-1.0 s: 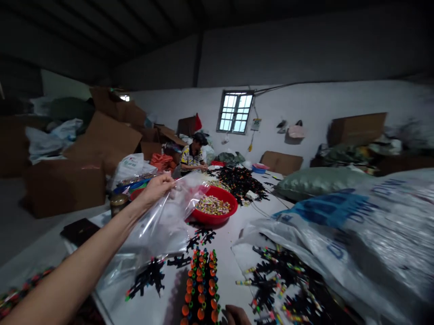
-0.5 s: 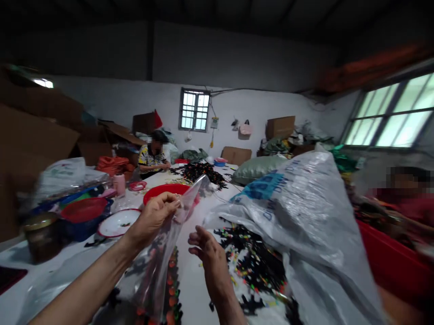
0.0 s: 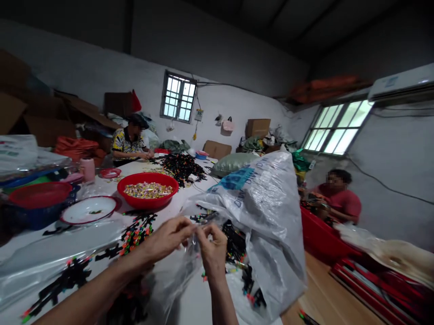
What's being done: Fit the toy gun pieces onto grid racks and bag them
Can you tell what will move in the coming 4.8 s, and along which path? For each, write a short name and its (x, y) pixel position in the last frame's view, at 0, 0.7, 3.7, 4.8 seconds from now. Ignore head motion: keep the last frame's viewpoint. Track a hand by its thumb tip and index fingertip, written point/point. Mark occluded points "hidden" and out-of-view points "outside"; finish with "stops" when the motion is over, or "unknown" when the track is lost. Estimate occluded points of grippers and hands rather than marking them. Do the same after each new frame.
clear plastic bag: (182, 269) (193, 237) (124, 300) (132, 303)
rack filled with orange-tipped toy guns: (130, 298) (130, 298) outside outside
left hand: (196, 224)/(191, 228) (177, 218)/(181, 215) (99, 298)/(104, 296) unknown
right hand: (199, 226)/(205, 241) (199, 240)/(201, 235) (153, 287)/(149, 283) outside

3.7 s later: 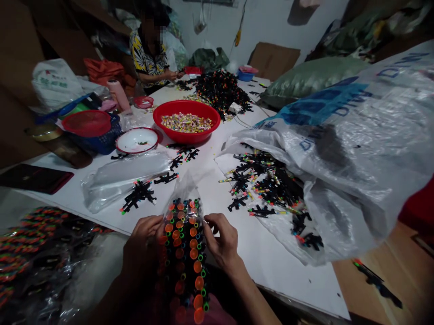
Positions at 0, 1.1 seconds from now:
clear plastic bag: (184, 230) (192, 240)
rack filled with orange-tipped toy guns: (184, 257) (191, 263)
right hand: (208, 225)/(203, 221) (210, 273)/(210, 281)

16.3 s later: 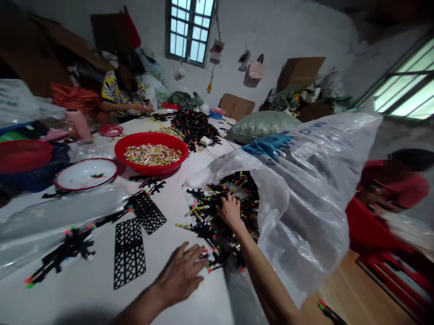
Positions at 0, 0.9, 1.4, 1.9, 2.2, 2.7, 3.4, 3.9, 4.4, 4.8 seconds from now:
black grid rack: (147, 212) (162, 225) (164, 275) (161, 309) (159, 307) (162, 306) (161, 314) (171, 288) (182, 298) (166, 287)
small black toy gun: hidden hidden (185, 262) (161, 253) (148, 244) (139, 255) stops
small black toy gun: hidden hidden hidden (200, 255) (200, 255) (200, 255) (200, 255) (189, 247) (175, 271) hidden
left hand: (198, 268)/(209, 256) (163, 246)/(179, 232) outside/(177, 308) (164, 298)/(163, 276) (161, 300)/(163, 277) (155, 307)/(159, 283) outside/(155, 295) (163, 301)/(165, 281) (176, 244)/(175, 241) (164, 231)/(163, 240)
right hand: (219, 203)/(222, 197) (189, 260)/(188, 251) (187, 248)/(190, 241) (158, 252)/(159, 249) (155, 255)/(158, 249) (179, 247)/(174, 245) (187, 290)/(178, 279) (168, 260)/(171, 263) (159, 268)/(161, 264) (188, 213)/(185, 209)

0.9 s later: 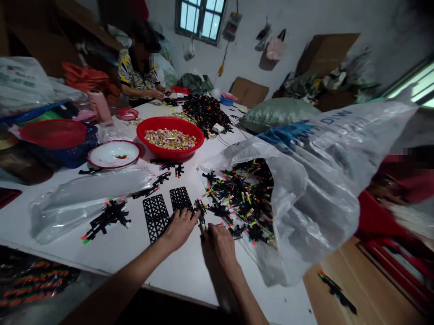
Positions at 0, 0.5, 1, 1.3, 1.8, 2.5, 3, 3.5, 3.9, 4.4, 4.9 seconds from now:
black grid rack: (182, 203) (187, 242) (185, 267) (184, 266) (186, 265) (185, 271) (192, 253) (207, 258) (193, 250) (194, 250) (188, 254)
small black toy gun: hidden (218, 228) (192, 222) (179, 214) (174, 223) stops
small black toy gun: hidden hidden (216, 230) (216, 230) (216, 230) (216, 230) (208, 221) (196, 240) hidden hidden hidden
small black toy gun: hidden hidden hidden hidden hidden hidden hidden hidden hidden (211, 199) (212, 234)
left hand: (186, 220)/(199, 209) (182, 282)/(201, 266) (189, 259)/(187, 243) (187, 260)/(187, 243) (183, 264)/(185, 248) (180, 276)/(183, 256) (191, 260)/(190, 246) (204, 216)/(201, 214) (193, 205)/(190, 213) (193, 207)/(192, 211) (194, 201)/(190, 209)
right hand: (208, 232)/(207, 225) (210, 221)/(211, 216) (182, 223)/(182, 222) (179, 226)/(181, 222) (200, 221)/(195, 220) (208, 254)/(200, 246) (193, 229)/(195, 233) (183, 236)/(184, 234) (206, 193)/(202, 190) (207, 216)/(202, 213) (187, 231)/(187, 231)

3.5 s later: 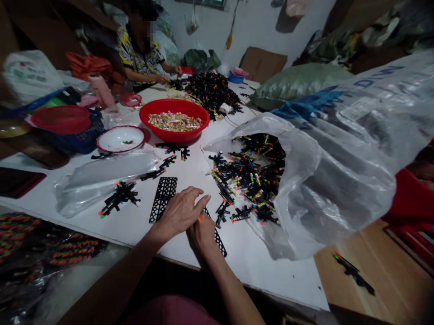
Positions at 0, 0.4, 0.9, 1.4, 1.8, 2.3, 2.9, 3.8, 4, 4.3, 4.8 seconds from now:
black grid rack: (212, 235) (198, 227) (199, 228) (194, 231) (198, 222) (195, 227) (194, 226) (194, 226) (194, 226) (194, 216) (194, 217)
small black toy gun: (202, 219) hidden hidden hidden hidden hidden (177, 200) (177, 200) (177, 200) hidden hidden
small black toy gun: hidden hidden (214, 179) (213, 210) (188, 206) (185, 207) (181, 209) (181, 209) (181, 209) hidden hidden
left hand: (207, 194)/(204, 194) (195, 184)/(193, 192) (195, 186)/(196, 190) (197, 180)/(193, 189) (199, 179)/(193, 192) (197, 184)/(197, 192) (116, 181)/(123, 177) (121, 174)/(122, 171) unknown
right hand: (189, 215)/(190, 213) (211, 175)/(207, 172) (212, 197)/(208, 194) (191, 210)/(192, 210) (186, 213)/(185, 212) (205, 162)/(202, 162) (194, 194)/(197, 197) (216, 170)/(216, 167) (214, 176)/(212, 174) (238, 172)/(239, 163) (205, 170)/(204, 162)

